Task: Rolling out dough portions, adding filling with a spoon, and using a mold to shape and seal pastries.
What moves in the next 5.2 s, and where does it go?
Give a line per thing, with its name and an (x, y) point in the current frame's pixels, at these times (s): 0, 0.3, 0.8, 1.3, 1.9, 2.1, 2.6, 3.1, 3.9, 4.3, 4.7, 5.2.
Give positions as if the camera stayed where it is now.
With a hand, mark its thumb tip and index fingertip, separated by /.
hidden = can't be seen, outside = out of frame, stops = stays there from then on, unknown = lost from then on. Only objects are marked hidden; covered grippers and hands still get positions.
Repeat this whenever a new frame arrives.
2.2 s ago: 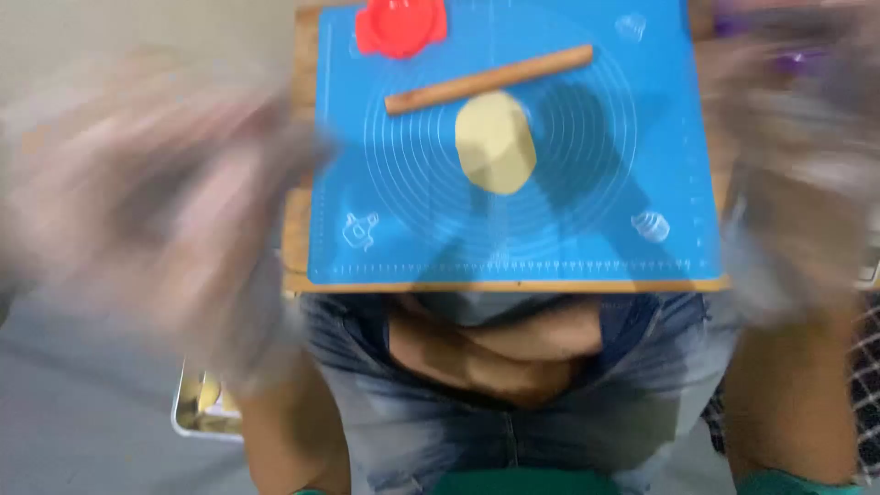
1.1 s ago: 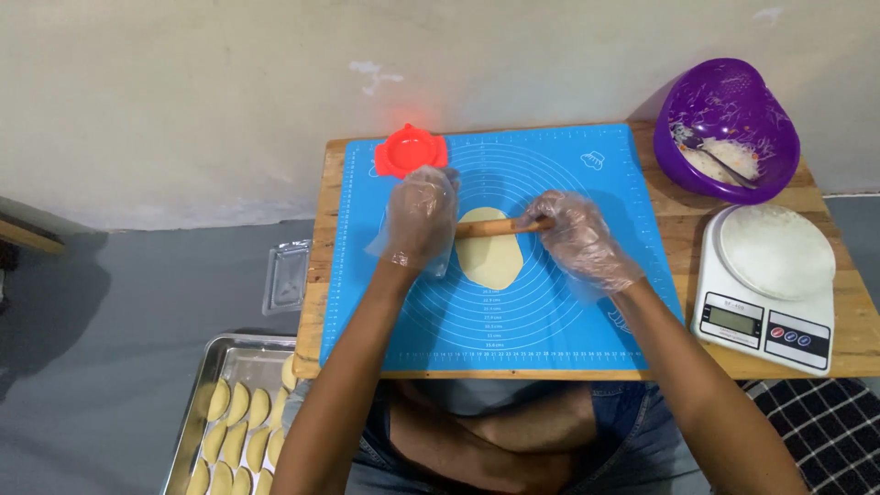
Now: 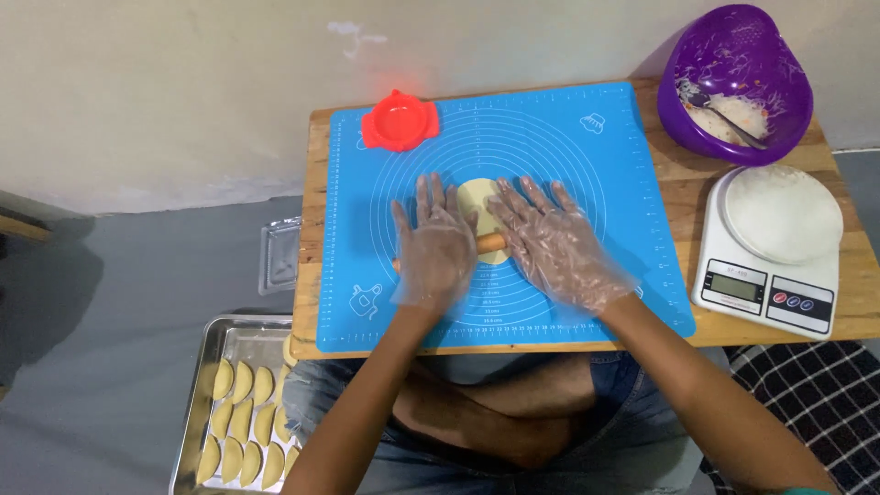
wooden rolling pin: (481, 245) (489, 265) (499, 301) (510, 302) (505, 301) (505, 301) (505, 301) (505, 301) (505, 301) (505, 301) (494, 280) (495, 215)
flat dough piece: (483, 221) (483, 221) (483, 221) (490, 232) (489, 232) (494, 240) (501, 236) (490, 226) (481, 225) (487, 220) stops
left hand: (475, 216)/(450, 185) (481, 244)/(456, 212) (463, 245)/(460, 244) (465, 218)/(457, 215) (475, 196)/(467, 212) (485, 204)/(470, 216) (500, 251)/(479, 250) (461, 219)/(461, 210) (463, 213)/(449, 212) (461, 255)/(450, 220) (457, 235)/(448, 223) (465, 167)/(450, 175)
right hand: (508, 236)/(492, 202) (514, 266)/(498, 228) (529, 300)/(515, 273) (532, 302)/(517, 286) (504, 217)/(498, 187) (476, 225)/(476, 206) (498, 199)/(492, 195) (521, 204)/(515, 199) (498, 230)/(490, 201) (525, 258)/(523, 216) (537, 280)/(540, 273) (517, 218)/(520, 197)

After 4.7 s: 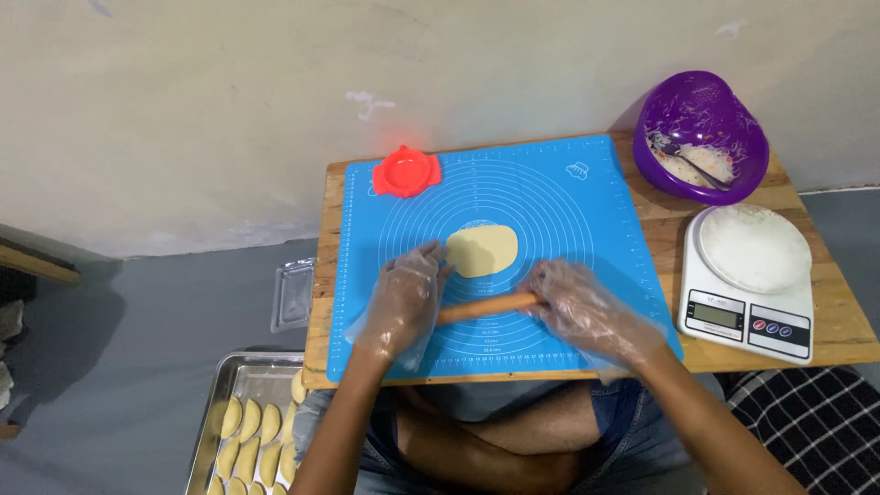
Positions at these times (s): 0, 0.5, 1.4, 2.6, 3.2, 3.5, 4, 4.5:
wooden rolling pin: (485, 307) (486, 246) (479, 245) (483, 277) (486, 261) (486, 259) (484, 236) (481, 213)
left hand: (453, 265)/(445, 254) (460, 202)/(447, 209) (452, 205)/(449, 199) (456, 262)/(441, 234) (457, 278)/(434, 269) (476, 243)/(457, 233) (471, 191)/(437, 170) (462, 154)/(439, 143)
right hand: (529, 307)/(531, 300) (509, 249)/(512, 229) (485, 216)/(494, 189) (506, 270)/(496, 243) (516, 269)/(519, 251) (494, 240)/(505, 220) (483, 200)/(503, 178) (477, 155)/(496, 156)

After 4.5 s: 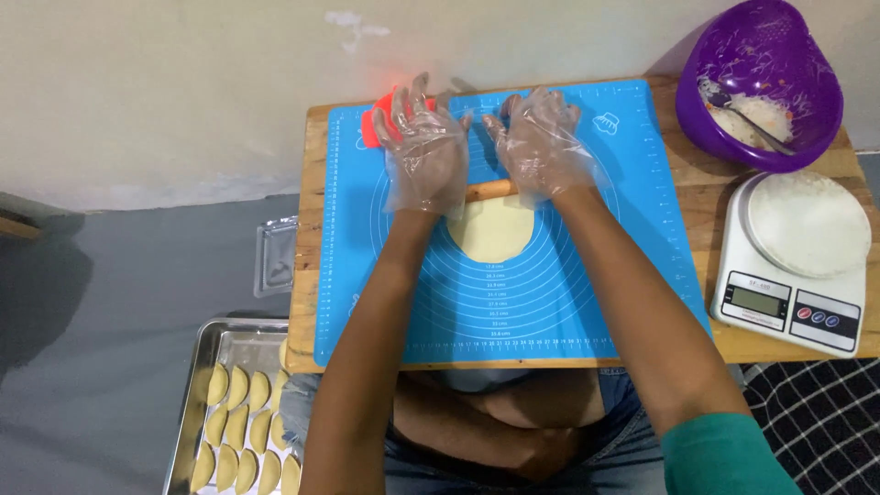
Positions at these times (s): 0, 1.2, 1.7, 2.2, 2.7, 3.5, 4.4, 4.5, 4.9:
wooden rolling pin: (491, 190) (479, 165) (485, 160) stops
flat dough piece: (491, 224) (491, 224) (484, 230) (492, 242) (513, 228) (499, 239) (503, 227) (504, 228) (508, 233)
left hand: (469, 117)/(441, 103) (435, 192)/(433, 200) (445, 205)/(458, 207) (482, 231)/(457, 218) (503, 239)/(493, 247) (460, 234)/(458, 229) (474, 228)/(465, 209) (469, 223)/(456, 217) (485, 233)/(487, 194)
right hand: (487, 117)/(508, 119) (519, 163)/(510, 166) (501, 194)/(482, 179) (491, 218)/(490, 220) (521, 198)/(516, 192) (492, 208)/(495, 197) (508, 186)/(510, 177) (519, 179)/(515, 172) (529, 245)/(531, 200)

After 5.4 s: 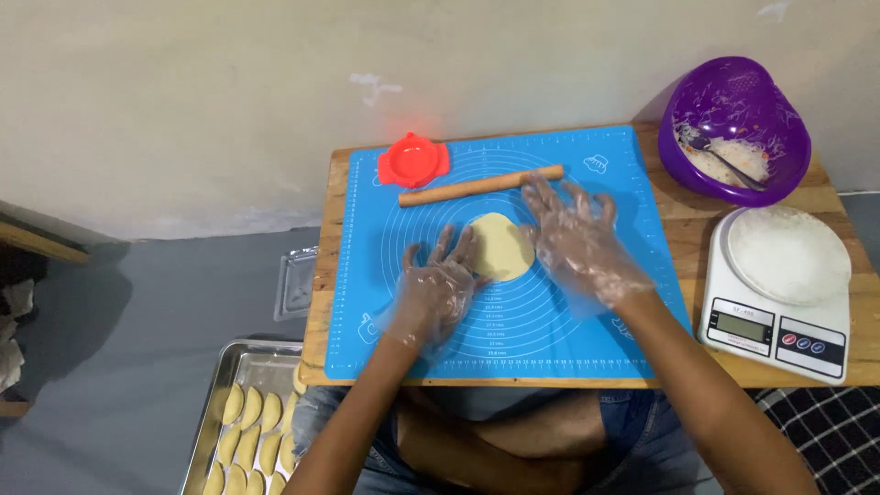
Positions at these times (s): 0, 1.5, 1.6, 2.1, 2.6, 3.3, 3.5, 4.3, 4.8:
wooden rolling pin: (481, 186) (497, 258) (497, 259) (487, 271) (485, 280) (497, 279) (506, 257) (505, 278) (514, 285)
left hand: (491, 280)/(476, 238) (518, 190)/(505, 167) (517, 194)/(502, 168) (504, 220)/(496, 183) (496, 232)/(487, 194) (473, 236)/(465, 216) (483, 218)/(472, 194) (494, 245)/(475, 212) (499, 258)/(477, 221)
right hand: (526, 230)/(525, 193) (540, 296)/(527, 281) (542, 300)/(527, 286) (501, 310)/(503, 281) (507, 337)/(496, 295) (544, 293)/(519, 273) (558, 262)/(535, 259) (502, 256)/(503, 216) (513, 275)/(506, 237)

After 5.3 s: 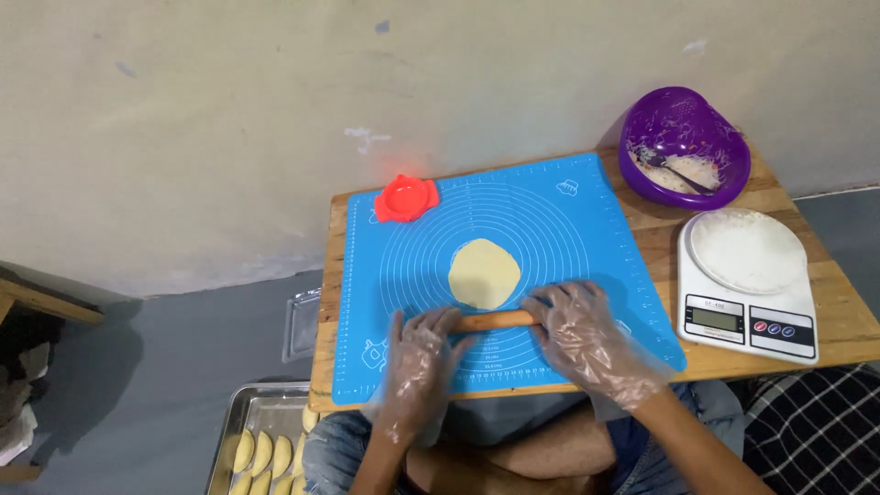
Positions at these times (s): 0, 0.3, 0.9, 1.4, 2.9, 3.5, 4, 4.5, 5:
wooden rolling pin: (495, 320) (491, 295) (497, 272) (500, 288) (505, 284) (518, 271) (525, 250) (535, 240) (489, 257)
left hand: (470, 339)/(460, 314) (466, 329)/(466, 303) (487, 288)/(463, 270) (512, 305)/(473, 275) (513, 240)/(489, 217) (537, 221)/(510, 196) (556, 198)/(533, 177) (505, 174)/(497, 189) (443, 192)/(435, 197)
right hand: (535, 325)/(522, 300) (540, 277)/(511, 263) (506, 225)/(491, 219) (472, 241)/(467, 211) (519, 301)/(534, 299) (534, 272)/(542, 255) (535, 283)/(534, 274) (567, 287)/(563, 268) (539, 298)/(520, 268)

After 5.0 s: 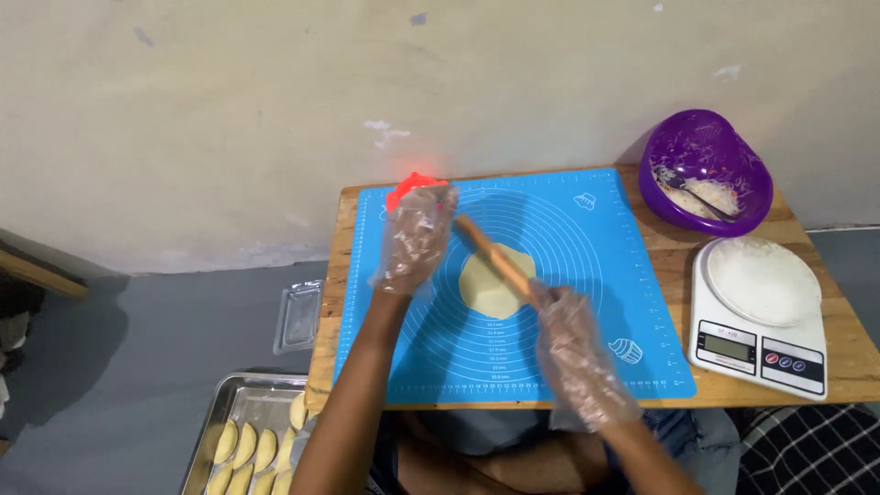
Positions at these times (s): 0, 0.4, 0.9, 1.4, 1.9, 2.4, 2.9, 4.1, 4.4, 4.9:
wooden rolling pin: (500, 264) (485, 291) (474, 297) (454, 312) (487, 285) (483, 272) (483, 267) (467, 255) (463, 252) (448, 238)
left hand: (461, 193)/(451, 198) (511, 214)/(499, 208) (504, 236)/(481, 209) (456, 257)/(451, 236) (453, 313)/(447, 293) (471, 302)/(461, 306) (456, 304)/(455, 291) (468, 277)/(433, 256) (450, 267)/(421, 249) (440, 265)/(419, 255)
right hand: (547, 310)/(530, 278) (513, 328)/(508, 299) (496, 370)/(489, 325) (482, 362)/(479, 319) (517, 285)/(496, 268) (496, 235)/(479, 229) (453, 227)/(452, 214) (432, 213)/(448, 196) (434, 187)/(449, 187) (445, 155)/(446, 163)

